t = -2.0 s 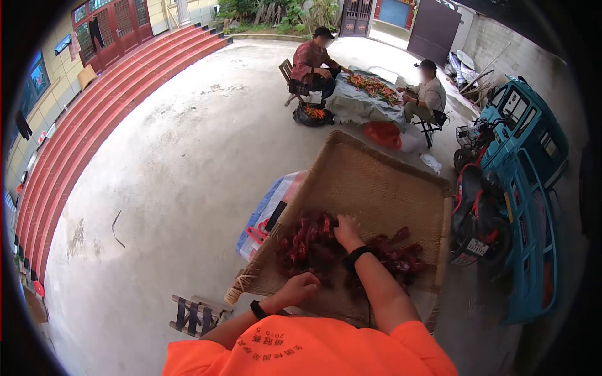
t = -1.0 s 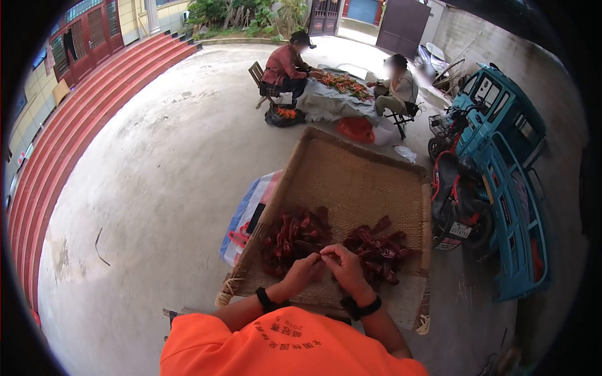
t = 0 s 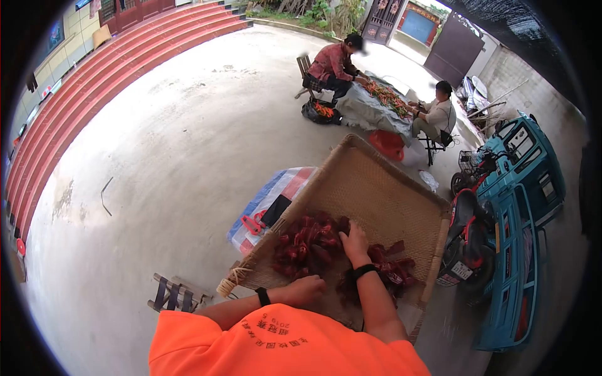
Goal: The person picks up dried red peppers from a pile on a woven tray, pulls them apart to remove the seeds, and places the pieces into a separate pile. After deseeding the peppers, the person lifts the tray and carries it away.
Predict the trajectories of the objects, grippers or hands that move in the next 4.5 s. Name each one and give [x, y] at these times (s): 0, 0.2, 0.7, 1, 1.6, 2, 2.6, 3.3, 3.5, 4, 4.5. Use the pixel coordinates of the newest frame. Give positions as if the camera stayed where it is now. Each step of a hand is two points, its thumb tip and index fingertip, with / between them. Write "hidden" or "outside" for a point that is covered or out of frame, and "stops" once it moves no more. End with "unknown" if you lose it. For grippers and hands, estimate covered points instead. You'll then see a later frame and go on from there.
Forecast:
dried red pepper: [343, 226] [340, 224] [320, 254] [329, 261] [382, 262] hidden hidden hidden hidden hidden hidden
dried red pepper: hidden hidden hidden hidden hidden [342, 232] [341, 240] [381, 253] hidden hidden hidden
dried red pepper: hidden hidden hidden hidden hidden hidden hidden hidden hidden [331, 225] [313, 250]
left hand: [320, 294]/[323, 290] [321, 294]/[325, 289] [330, 260]/[335, 260] [333, 267]/[337, 271] [325, 289]/[321, 293] [315, 291]/[318, 287] [317, 285]/[318, 279] [324, 280]/[326, 276] [323, 282]/[326, 280] [316, 283]/[320, 280] [318, 256]/[318, 256]
right hand: [342, 234]/[351, 222] [342, 231]/[348, 222] [323, 271]/[322, 266] [332, 271]/[338, 261] [378, 265]/[384, 263] [339, 231]/[347, 226] [341, 228]/[340, 227] [382, 255]/[391, 248] [350, 234]/[358, 223] [331, 230]/[335, 224] [322, 249]/[323, 246]

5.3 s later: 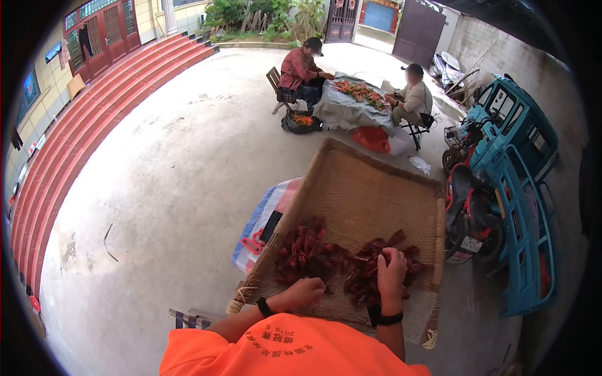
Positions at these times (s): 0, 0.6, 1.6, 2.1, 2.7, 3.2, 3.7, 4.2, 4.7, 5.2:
dried red pepper: hidden [331, 249] [372, 262] hidden hidden hidden hidden hidden hidden hidden
dried red pepper: hidden hidden hidden [330, 254] [328, 279] [338, 283] [348, 292] [380, 249] hidden hidden
dried red pepper: hidden hidden hidden hidden hidden hidden hidden hidden [331, 238] [341, 229]
left hand: [322, 291]/[323, 287] [320, 295]/[323, 289] [324, 283]/[327, 278] [323, 292]/[326, 287] [325, 292]/[322, 281] [333, 295]/[334, 293] [340, 304]/[340, 300] [313, 294]/[310, 290] [303, 286]/[303, 282] [312, 286]/[315, 279]
right hand: [381, 257]/[386, 251] [332, 251]/[334, 243] [368, 264]/[375, 255] [330, 259]/[332, 249] [334, 276]/[335, 271] [338, 291]/[337, 285] [350, 293]/[348, 290] [377, 253]/[382, 244] [333, 244]/[341, 235] [340, 241]/[341, 237]

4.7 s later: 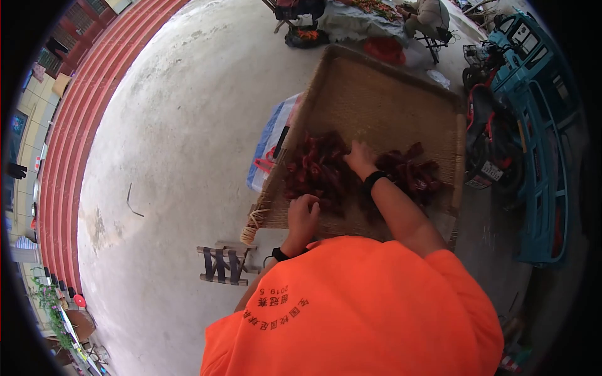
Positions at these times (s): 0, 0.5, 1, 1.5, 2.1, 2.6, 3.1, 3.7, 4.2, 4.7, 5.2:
dried red pepper: [344, 150] [353, 140] [340, 203] [359, 200] [350, 211] [341, 212] [397, 181] hidden hidden hidden hidden
dried red pepper: hidden hidden hidden hidden hidden hidden hidden [323, 145] [343, 163] [332, 206] [352, 199]
left hand: [316, 204]/[315, 200] [324, 204]/[326, 196] [333, 211]/[329, 204] [340, 214]/[335, 211] [348, 224]/[350, 204] [341, 222]/[335, 213] [323, 213]/[320, 211] [319, 217]/[321, 210] [326, 212]/[327, 205] [332, 218]/[329, 207] [337, 215]/[330, 215]
right hand: [346, 156]/[354, 147] [352, 154]/[354, 148] [338, 210]/[338, 200] [375, 194]/[374, 188] [353, 221]/[352, 208] [345, 214]/[345, 206] [396, 191]/[399, 178] [324, 151]/[322, 139] [342, 169]/[346, 160] [334, 213]/[332, 204] [359, 196]/[360, 189]

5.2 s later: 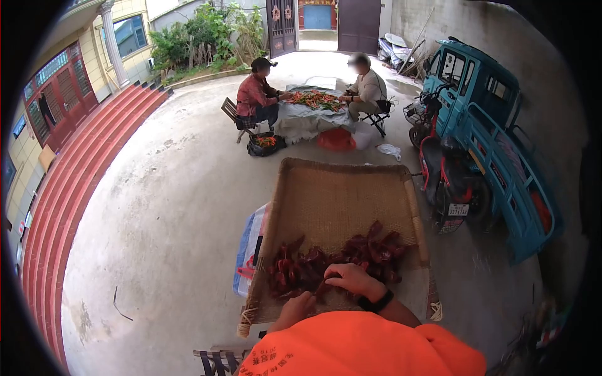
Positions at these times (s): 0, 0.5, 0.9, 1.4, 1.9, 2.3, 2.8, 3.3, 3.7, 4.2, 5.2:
dried red pepper: [325, 285] [335, 259] hidden hidden hidden hidden hidden hidden hidden hidden hidden
dried red pepper: hidden hidden [312, 270] [327, 267] [310, 295] [314, 292] [314, 292] [369, 250] hidden hidden hidden
dried red pepper: hidden hidden hidden hidden hidden hidden hidden hidden hidden [312, 267] [312, 284]
left hand: [316, 301]/[311, 302] [312, 309]/[310, 308] [312, 308]/[310, 307] [312, 308]/[310, 304] [313, 303]/[308, 294] [313, 304]/[309, 297] [314, 300]/[310, 294] [312, 306]/[311, 303] [311, 307]/[311, 303] [312, 307]/[312, 303] [311, 288]/[309, 277]
right hand: [329, 281]/[329, 275] [332, 267]/[332, 253] [315, 275]/[311, 264] [328, 270]/[329, 263] [307, 302]/[305, 295] [314, 298]/[313, 293] [324, 285]/[322, 283] [367, 256]/[369, 247] [315, 270]/[313, 257] [317, 273]/[311, 265] [313, 283]/[313, 278]

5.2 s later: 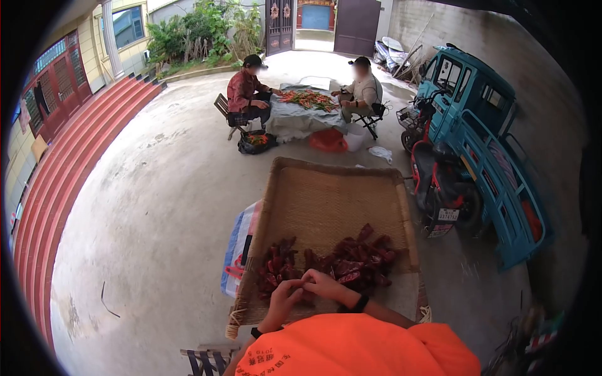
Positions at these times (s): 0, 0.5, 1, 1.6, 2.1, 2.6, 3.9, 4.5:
dried red pepper: [302, 286] [302, 291] [361, 261] hidden hidden hidden hidden hidden
dried red pepper: [310, 258] [310, 258] [310, 258] [310, 258] [311, 261] [301, 258] [304, 280] [355, 247]
left hand: [301, 290]/[299, 279] [300, 291]/[298, 290] [306, 306]/[303, 301] [302, 305]/[297, 295] [302, 306]/[298, 298] [296, 294]/[295, 288] [299, 292]/[299, 297] [303, 297]/[301, 299]
right hand: [303, 285]/[303, 280] [305, 293]/[301, 287] [360, 267]/[360, 256] [312, 280]/[307, 264] [309, 272]/[309, 258] [302, 271]/[305, 264] [312, 267]/[311, 271] [352, 245]/[355, 244]

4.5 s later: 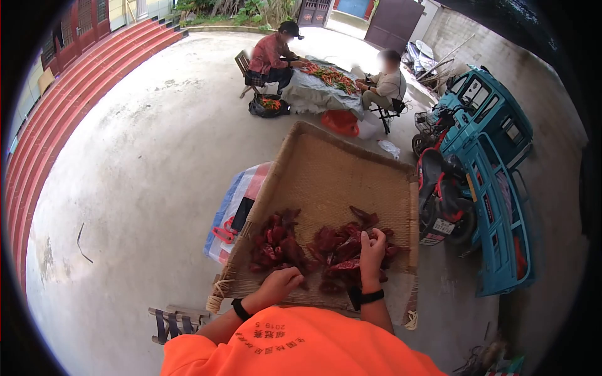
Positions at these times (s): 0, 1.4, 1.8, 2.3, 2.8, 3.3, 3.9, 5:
dried red pepper: [293, 250] [293, 250] [293, 250] [304, 244] [309, 265] [369, 239] hidden hidden
dried red pepper: hidden hidden hidden hidden hidden hidden [303, 268] [359, 250]
left hand: [302, 278]/[299, 279] [310, 284]/[309, 284] [300, 289]/[299, 279] [296, 271]/[297, 267] [307, 271]/[311, 278] [304, 292]/[304, 289] [297, 285]/[297, 276] [301, 285]/[302, 279]
right hand: [365, 232]/[367, 231] [340, 250]/[340, 251] [332, 252]/[337, 243] [311, 251]/[315, 242] [305, 265]/[304, 257] [367, 234]/[375, 229] [310, 271]/[307, 257] [353, 249]/[357, 241]

